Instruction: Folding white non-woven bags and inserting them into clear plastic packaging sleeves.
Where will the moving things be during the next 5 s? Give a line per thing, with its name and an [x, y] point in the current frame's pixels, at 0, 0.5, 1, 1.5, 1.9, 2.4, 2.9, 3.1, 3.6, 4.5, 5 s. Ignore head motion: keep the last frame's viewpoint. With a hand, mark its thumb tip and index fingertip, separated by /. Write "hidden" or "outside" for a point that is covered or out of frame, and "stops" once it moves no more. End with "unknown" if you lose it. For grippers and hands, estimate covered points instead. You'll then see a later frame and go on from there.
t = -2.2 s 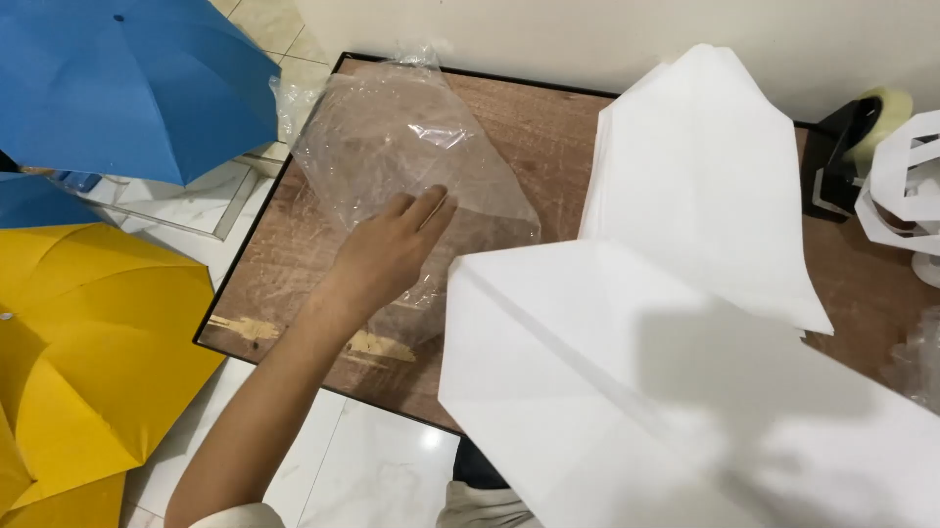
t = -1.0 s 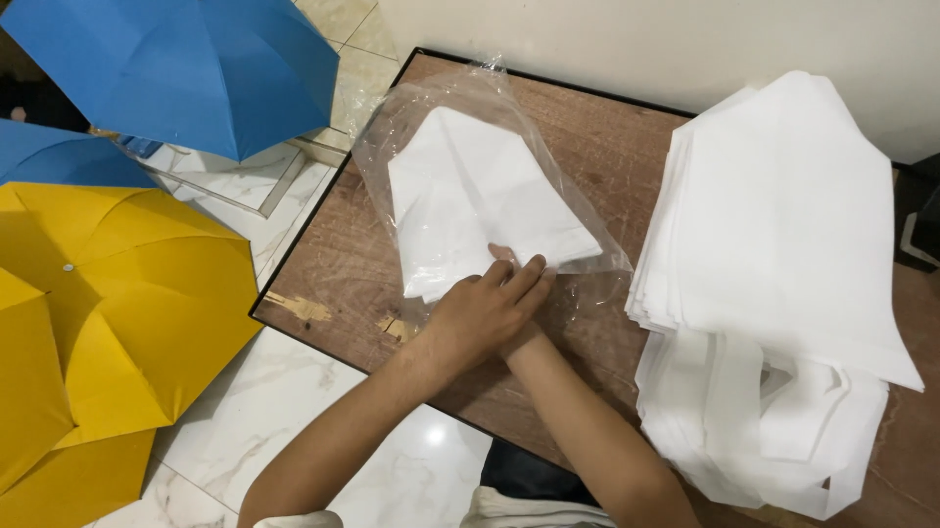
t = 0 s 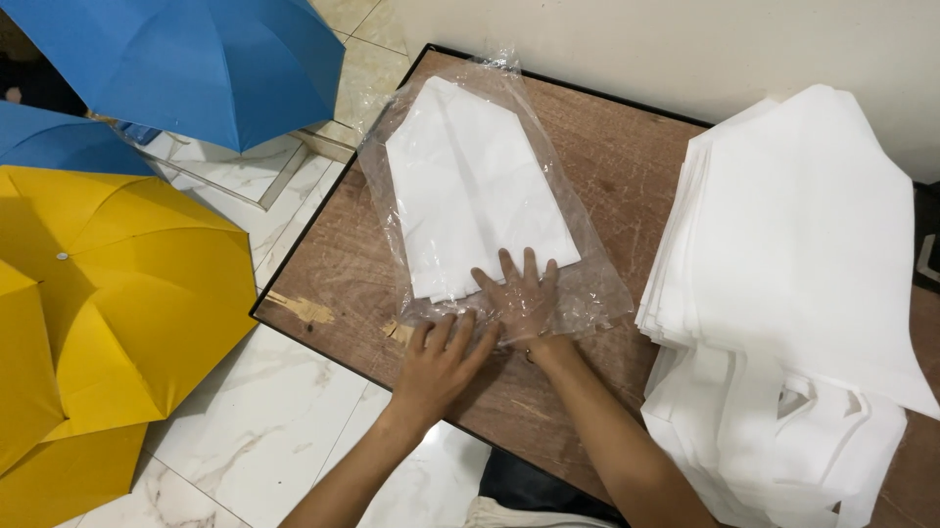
clear plastic sleeve: [485, 202] [488, 213] [486, 217] [490, 214] [490, 213] [493, 221] [473, 227] [476, 225] [479, 221] [468, 199] [487, 218]
white non-woven bags: [476, 194] [482, 208] [479, 208] [482, 207] [484, 209] [484, 219] [469, 218] [472, 216] [464, 206] [454, 188] [471, 200]
left hand: [475, 342]/[494, 328] [419, 367]/[417, 320] [408, 360]/[416, 335] [416, 357]/[415, 335] [430, 344]/[439, 344] [440, 350]/[443, 350] [395, 333]/[418, 334] [405, 334]/[425, 336] [422, 332]/[432, 326] [417, 307]/[422, 298] [607, 371]/[601, 337]
right hand: [481, 309]/[474, 274] [475, 325]/[480, 290] [487, 339]/[491, 297] [492, 343]/[493, 297] [487, 345]/[485, 292] [457, 313]/[463, 263] [478, 288]/[493, 228] [482, 276]/[498, 220] [481, 312]/[483, 253] [480, 278]/[478, 234] [604, 465]/[587, 411]

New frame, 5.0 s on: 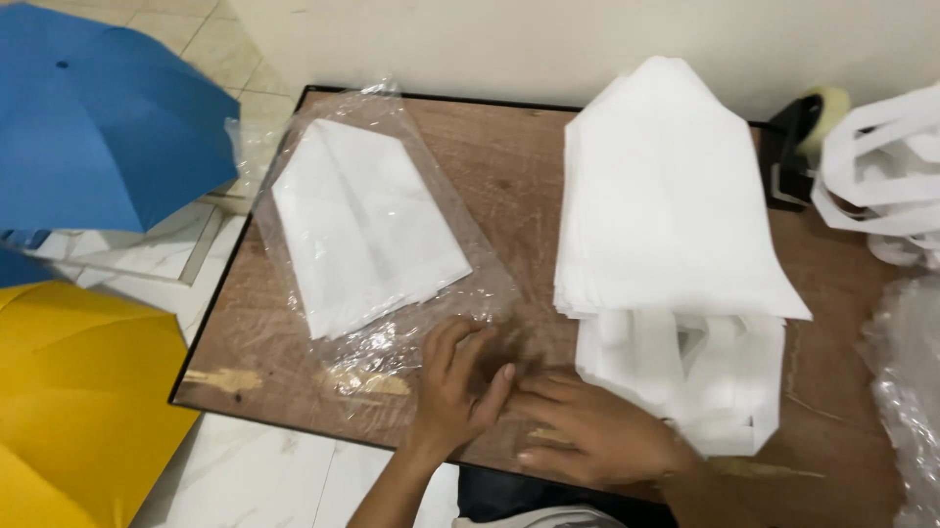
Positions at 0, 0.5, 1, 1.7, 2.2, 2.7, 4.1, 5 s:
clear plastic sleeve: [379, 246] [379, 246] [379, 246] [379, 246] [379, 246] [379, 246] [373, 230] [354, 230]
white non-woven bags: [668, 198] [668, 198] [670, 203] [699, 174] [702, 205] [684, 257] [491, 399] [354, 219]
left hand: [507, 361]/[493, 331] [616, 280]/[586, 246] [620, 273]/[590, 244] [658, 282]/[640, 214] [653, 260]/[662, 242] [657, 325]/[664, 330] [393, 311]/[381, 317] [378, 336]/[382, 328]
right hand: [523, 452]/[503, 404] [803, 286]/[801, 275] [801, 283]/[806, 279] [854, 221]/[843, 202] [933, 284]/[814, 261] [787, 323]/[790, 287] [580, 473]/[595, 443] [414, 270]/[433, 265]

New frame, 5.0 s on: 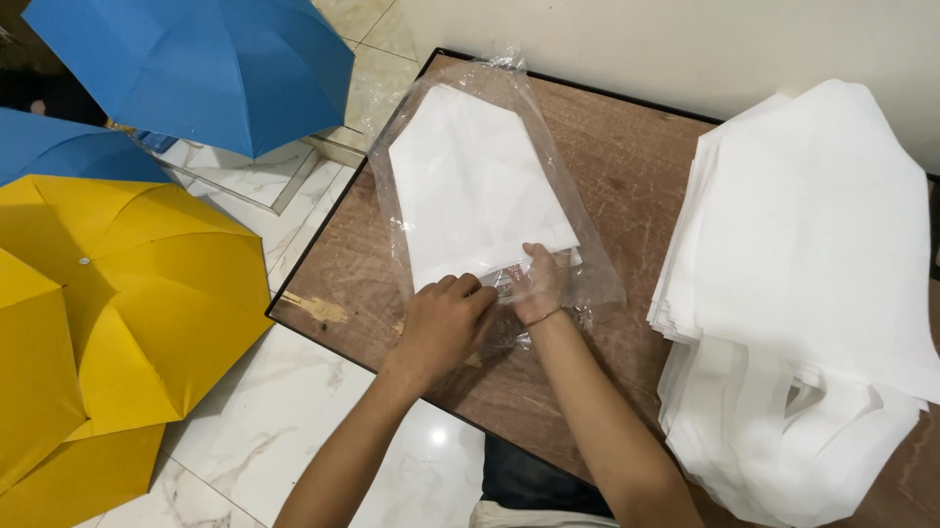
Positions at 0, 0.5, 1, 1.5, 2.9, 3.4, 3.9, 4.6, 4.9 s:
clear plastic sleeve: [485, 198] [496, 198] [514, 222] [514, 222] [514, 222] [514, 222] [509, 206] [503, 196] [503, 199]
white non-woven bags: [473, 188] [491, 196] stops
white non-woven bags: [805, 238] [805, 238] [805, 238] [821, 243] [828, 317] [847, 397] [702, 420] [560, 443] [590, 418]
left hand: [490, 307]/[492, 300] [524, 329]/[526, 295] [736, 304]/[717, 263] [760, 297]/[738, 266] [858, 461]/[834, 430] [614, 424]/[646, 367] [499, 262]/[496, 262] [511, 303]/[506, 296] [510, 300]/[503, 295]
right hand: [522, 251]/[539, 250] [576, 384]/[570, 351] outside outside outside outside unknown

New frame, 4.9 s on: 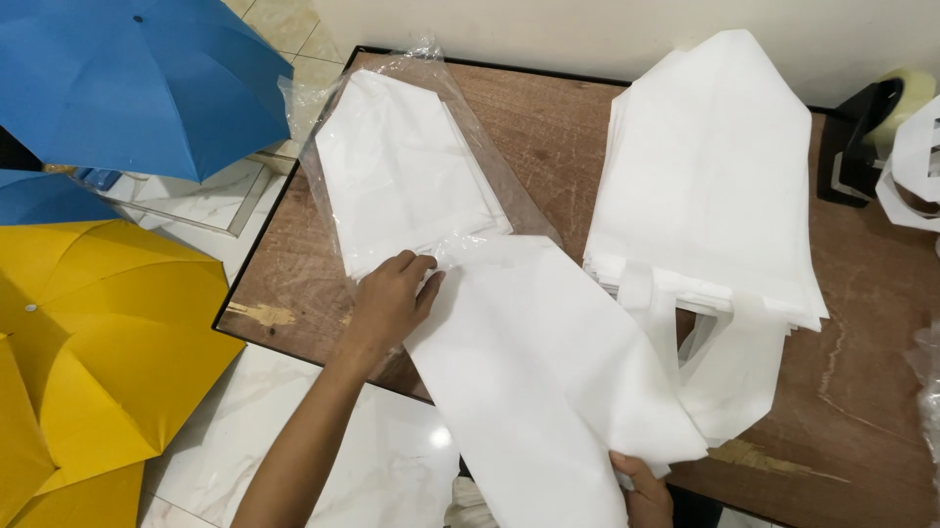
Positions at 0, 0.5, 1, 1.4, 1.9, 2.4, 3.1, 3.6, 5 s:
white non-woven bags: [543, 381] [483, 339] [403, 182] [395, 173] [398, 180] [391, 171] [394, 176] [414, 181] [414, 181]
white non-woven bags: [708, 176] [708, 176] [708, 176] [708, 176] [708, 176] [708, 176] [708, 176] [708, 176] [752, 175]
left hand: [437, 275]/[431, 271] [440, 287]/[434, 284] [429, 287]/[432, 277] [427, 293]/[429, 285] [429, 298]/[434, 291] [433, 297]/[434, 290] [431, 302]/[428, 300] [441, 307]/[442, 292] [653, 196]/[631, 186]
right hand: [617, 483]/[616, 461] [531, 400]/[543, 378] [439, 254]/[443, 256] [433, 237]/[455, 231] [448, 239]/[473, 220] [432, 245]/[487, 234] [434, 226]/[477, 218] [488, 320]/[498, 296] [920, 191]/[899, 184]

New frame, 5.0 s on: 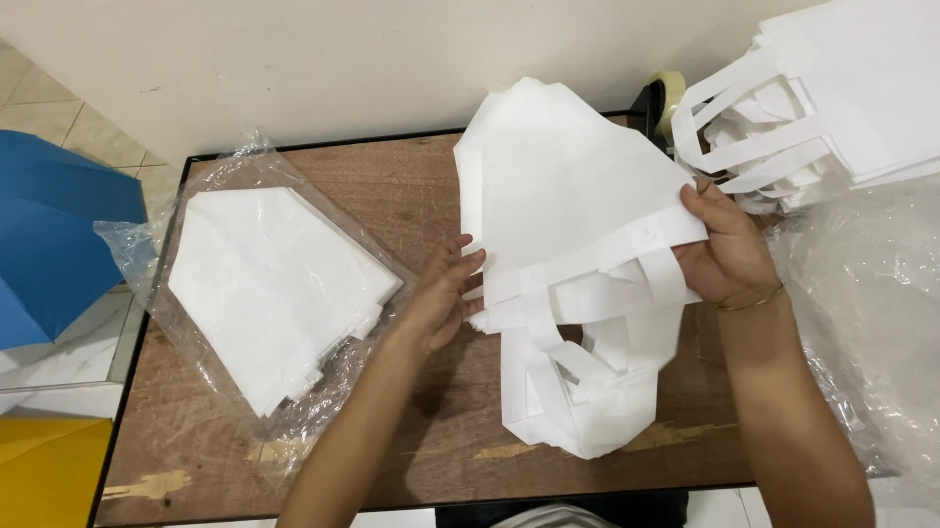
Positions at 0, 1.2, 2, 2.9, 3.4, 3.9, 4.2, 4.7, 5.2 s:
clear plastic sleeve: [276, 301] [276, 301] [276, 301] [276, 301] [276, 301] [256, 283] [252, 296] [242, 303] [236, 301]
white non-woven bags: [570, 198] [584, 232] [617, 205] [608, 273] [532, 368] [486, 424] [397, 411] [265, 287] [271, 281]
left hand: [485, 251]/[472, 240] [511, 296]/[504, 259] [544, 294]/[494, 177] [601, 398]/[606, 376] [320, 397]/[326, 388] [298, 381]/[294, 383] [304, 391]/[305, 390] [291, 404]/[295, 397] [295, 407]/[301, 398]
right hand: [684, 186]/[671, 183] [720, 242]/[734, 204] [769, 249]/[810, 202] [654, 324]/[646, 287] unknown

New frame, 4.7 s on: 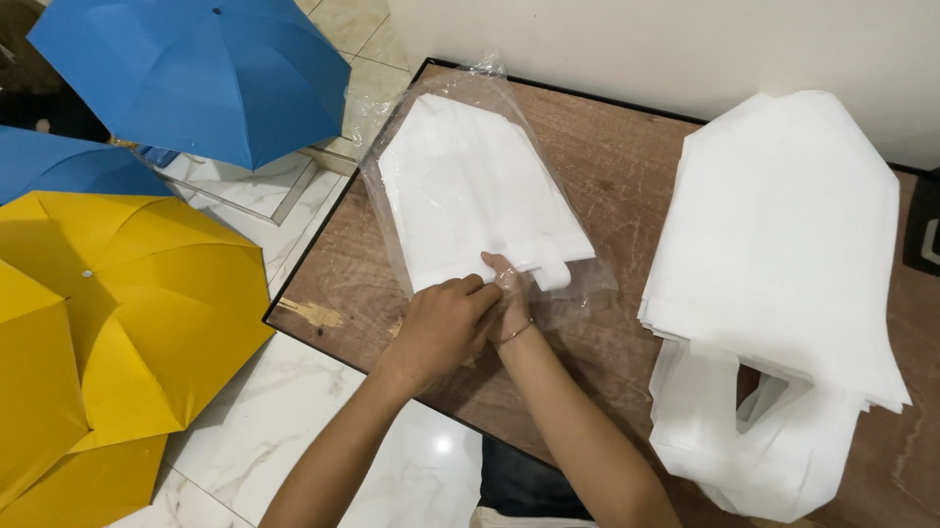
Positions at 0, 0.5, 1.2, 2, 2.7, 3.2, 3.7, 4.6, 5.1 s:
clear plastic sleeve: [482, 202] [480, 198] [482, 201] [535, 220] [535, 220] [535, 220] [535, 220] [535, 220] [514, 200]
white non-woven bags: [778, 242] [778, 242] [778, 242] [804, 249] [844, 244] [884, 241] [862, 280] [907, 366] hidden
left hand: [494, 309]/[496, 304] [496, 313]/[499, 308] [492, 327]/[495, 319] [709, 309]/[685, 279] [791, 275]/[774, 213] [804, 280]/[796, 228] [797, 351]/[778, 315] [737, 422]/[753, 370] [503, 280]/[496, 281]
right hand: [477, 262]/[478, 268] [471, 266]/[477, 269] [499, 323]/[498, 292] [888, 366]/[911, 372] outside outside outside outside unknown

